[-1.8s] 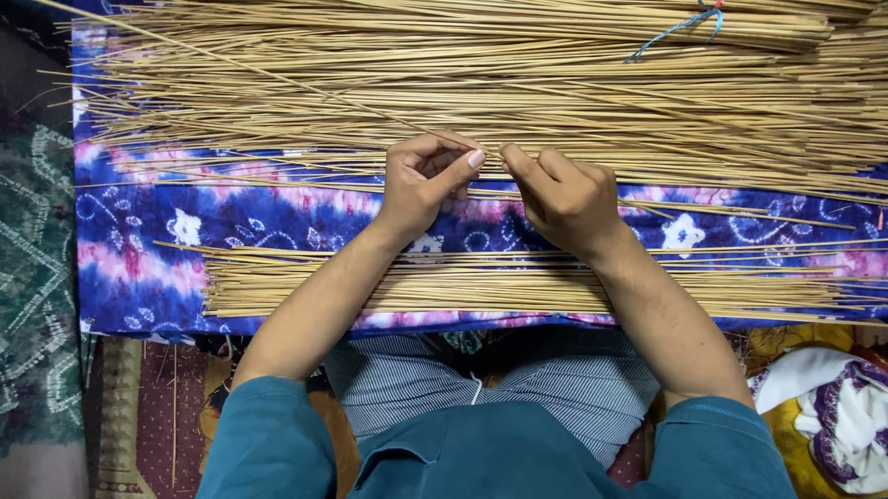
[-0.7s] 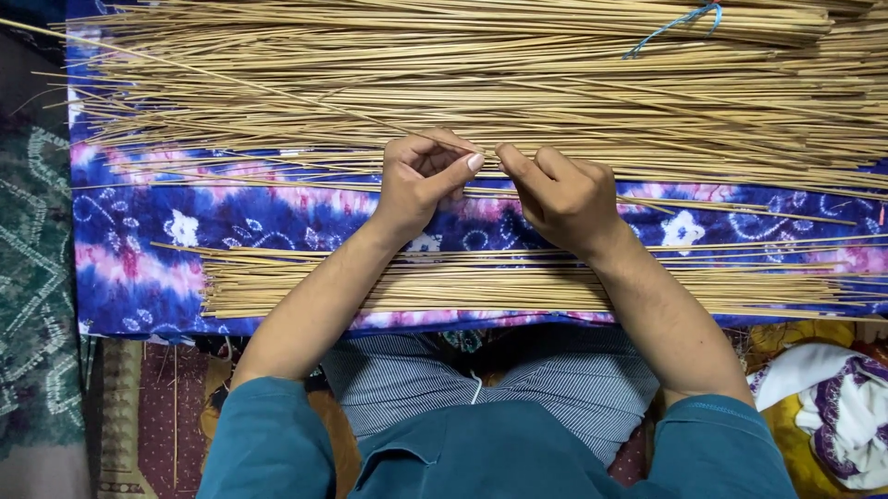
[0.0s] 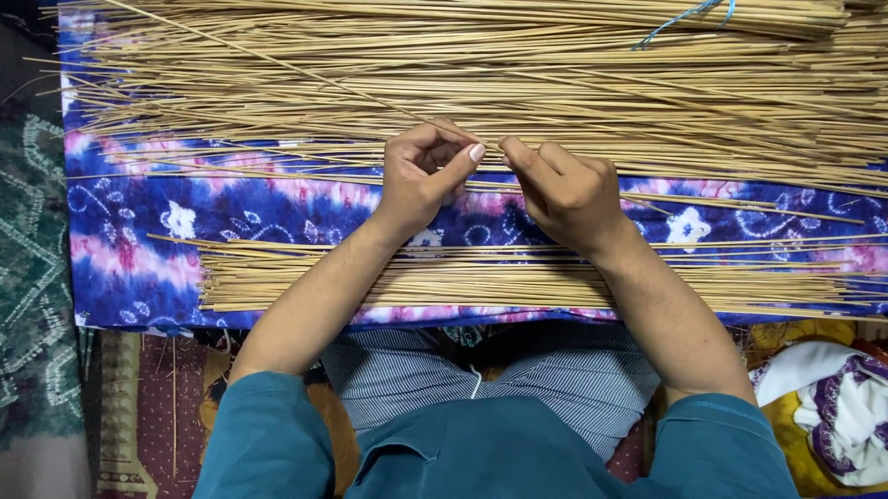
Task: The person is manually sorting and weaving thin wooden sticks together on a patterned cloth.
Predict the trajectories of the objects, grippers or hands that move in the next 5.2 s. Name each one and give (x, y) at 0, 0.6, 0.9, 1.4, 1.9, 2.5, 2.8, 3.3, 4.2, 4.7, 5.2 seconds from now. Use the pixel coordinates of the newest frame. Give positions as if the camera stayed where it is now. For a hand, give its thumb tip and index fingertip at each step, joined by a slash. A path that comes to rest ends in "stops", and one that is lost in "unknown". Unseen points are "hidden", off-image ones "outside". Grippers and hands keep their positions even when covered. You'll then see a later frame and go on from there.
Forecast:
long thin wooden stick: (298, 71) (316, 68) (276, 62) (261, 53) (245, 64) (240, 62) (228, 120) (453, 145) (498, 126) (622, 145) (624, 122)
left hand: (478, 152)/(478, 145) (478, 151)/(477, 146) (478, 150)/(477, 145) (475, 148)/(476, 144) (474, 152)/(473, 148) (479, 155)/(478, 146) (452, 132)/(455, 121) (467, 151)/(473, 142) (443, 132)/(414, 94) (480, 137)/(463, 85) (500, 160)/(508, 95)
right hand: (519, 153)/(498, 139) (518, 154)/(504, 148) (517, 157)/(501, 142) (520, 154)/(503, 138) (518, 157)/(497, 138) (519, 159)/(499, 141) (513, 160)/(500, 143) (541, 167)/(520, 153) (611, 177)/(606, 159) (667, 192)/(707, 149) (583, 112)/(628, 65)

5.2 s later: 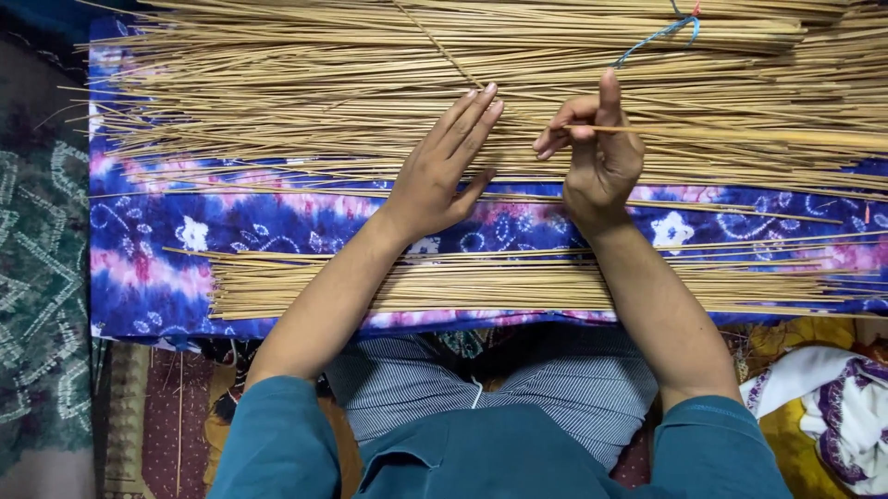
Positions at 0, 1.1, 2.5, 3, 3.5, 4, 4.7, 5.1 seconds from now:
long thin wooden stick: (610, 130) (526, 160) (556, 210) (557, 212) (619, 130) (655, 137) (613, 108) (546, 155)
left hand: (496, 170)/(500, 107) (494, 131)/(502, 121) (506, 133)/(513, 121) (506, 132)/(514, 119) (496, 117)/(509, 111) (478, 112)/(494, 90) (453, 115)/(465, 107) (466, 154)/(484, 145)
right hand: (572, 122)/(610, 76) (498, 136)/(492, 101) (525, 191)/(529, 211) (528, 200)/(530, 220) (612, 129)/(640, 107) (648, 144)/(667, 142) (668, 102)/(673, 94) (532, 158)/(552, 152)

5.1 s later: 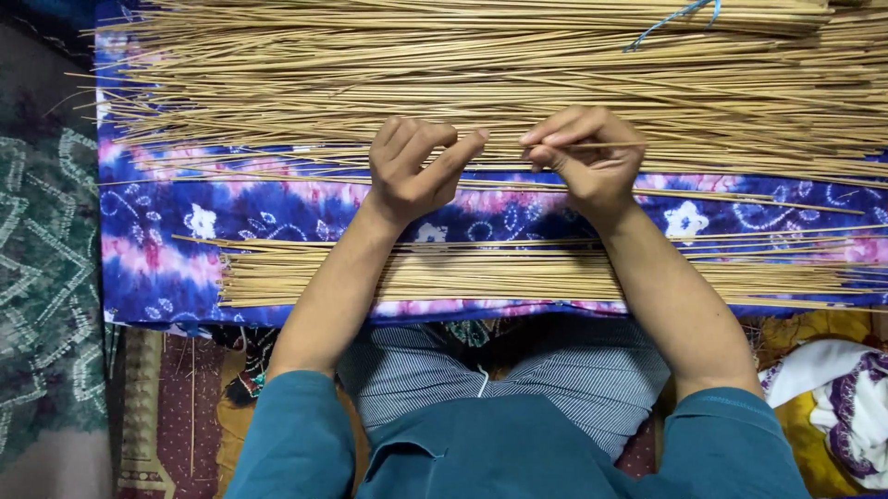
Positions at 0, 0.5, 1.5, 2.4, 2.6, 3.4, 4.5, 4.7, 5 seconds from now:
long thin wooden stick: (548, 146) (588, 120) (602, 108) (453, 116) (378, 166) (532, 182) (337, 180) (357, 180) (412, 141)
left hand: (467, 144)/(485, 135) (427, 110)/(436, 108) (442, 133)/(439, 141) (374, 137)/(377, 140) (370, 164)/(377, 163) (502, 293)/(518, 294) (454, 197)/(477, 195) (382, 186)/(403, 178) (488, 208)/(515, 209)
right hand: (534, 148)/(555, 143) (597, 122)/(632, 116) (709, 70)/(705, 73) (706, 61)/(730, 38) unknown

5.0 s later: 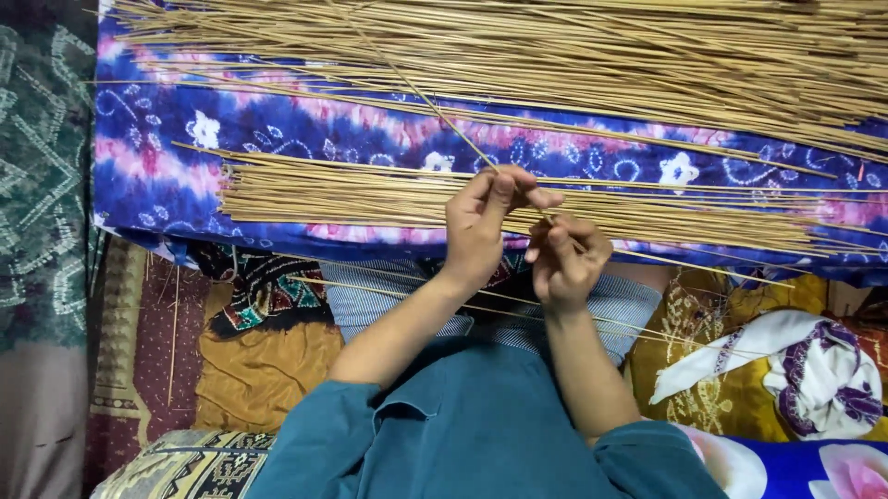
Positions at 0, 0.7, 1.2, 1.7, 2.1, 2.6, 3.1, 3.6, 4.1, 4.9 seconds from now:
long thin wooden stick: (416, 91) (602, 187) (610, 170) (618, 162) (602, 134) (610, 120) (592, 108) (586, 105) (584, 95) (566, 92)
left hand: (497, 174)/(525, 177) (459, 162)/(474, 152) (460, 174)/(468, 167) (435, 153)/(441, 143) (395, 131)/(386, 125) (422, 148)/(400, 137) (377, 112)/(373, 99) (333, 107)/(345, 100) (328, 111)/(336, 104) (380, 155)/(359, 139)
right hand: (558, 231)/(562, 226) (558, 213)/(564, 209) (569, 181)/(552, 179) (585, 163)/(560, 155) (648, 149)/(624, 127) (619, 129)/(586, 114) (637, 125)/(602, 108) (746, 110)/(859, 153) (799, 83)/(887, 79) (646, 61)/(625, 55)

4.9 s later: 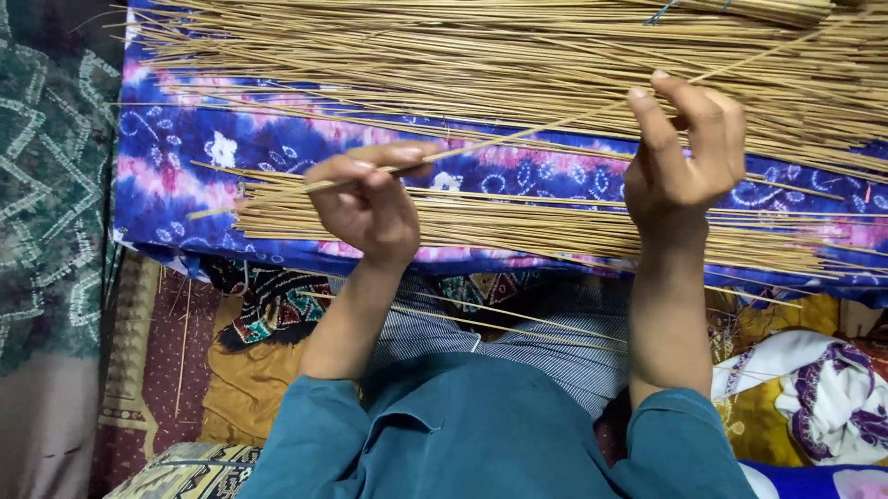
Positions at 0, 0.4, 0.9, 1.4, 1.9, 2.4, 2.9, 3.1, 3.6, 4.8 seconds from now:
long thin wooden stick: (569, 121) (573, 147) (437, 182) (113, 149) (394, 150) (569, 150) (638, 203) (642, 214) (644, 208) (596, 147)
left hand: (382, 178)/(363, 163) (523, 188)/(529, 176) (441, 169)/(460, 166) (69, 224)/(30, 207) (189, 20)/outside (499, 124)/(528, 122) (522, 149)/(549, 141) (523, 150)/(554, 147) (515, 140)/(543, 133) (496, 123)/(520, 96)
right hand: (649, 90)/(628, 85) (662, 108)/(625, 102) (544, 161)/(509, 147) (519, 164)/(504, 158) (529, 164)/(516, 147) (588, 150)/(601, 117) (730, 254)/(852, 277) (706, 257)/(817, 318) (697, 255)/(763, 273) (557, 135)/(607, 121)

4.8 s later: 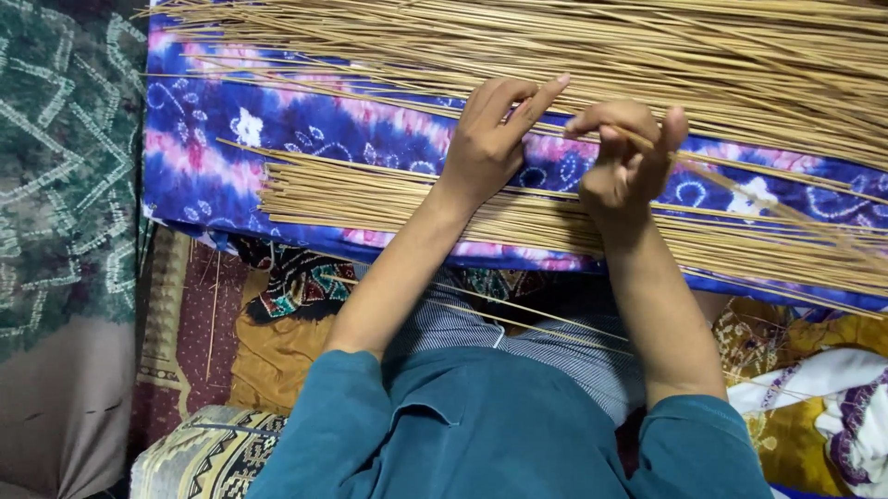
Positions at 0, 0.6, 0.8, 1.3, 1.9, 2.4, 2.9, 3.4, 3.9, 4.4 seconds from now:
long thin wooden stick: (645, 144) (652, 155) (653, 156) (647, 184) (663, 149) (638, 179) (642, 193) (638, 191) (621, 205) (650, 187)
right hand: (602, 130)/(665, 120) (622, 132)/(662, 137) (621, 138)/(661, 129) (604, 133)/(620, 138) (620, 128)/(637, 117) (590, 130)/(597, 136) (593, 141)/(600, 147) (590, 152)/(595, 151) (586, 178)/(580, 163) (603, 139)/(611, 149)

